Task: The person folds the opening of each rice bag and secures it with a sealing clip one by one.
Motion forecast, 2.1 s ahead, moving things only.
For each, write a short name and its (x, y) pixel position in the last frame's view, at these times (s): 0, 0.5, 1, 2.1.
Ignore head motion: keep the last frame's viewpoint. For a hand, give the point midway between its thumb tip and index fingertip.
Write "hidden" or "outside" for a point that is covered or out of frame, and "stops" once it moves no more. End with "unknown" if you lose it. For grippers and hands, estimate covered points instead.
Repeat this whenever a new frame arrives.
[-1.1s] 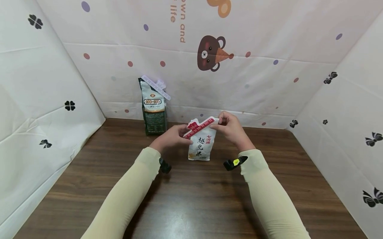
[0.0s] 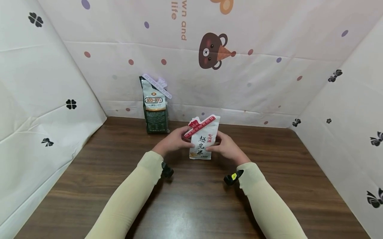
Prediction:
white rice bag with red sealing clip: (203, 138) (204, 135) (208, 121) (210, 115)
left hand: (197, 139) (199, 133) (203, 120) (204, 112)
right hand: (207, 143) (209, 138) (212, 123) (218, 113)

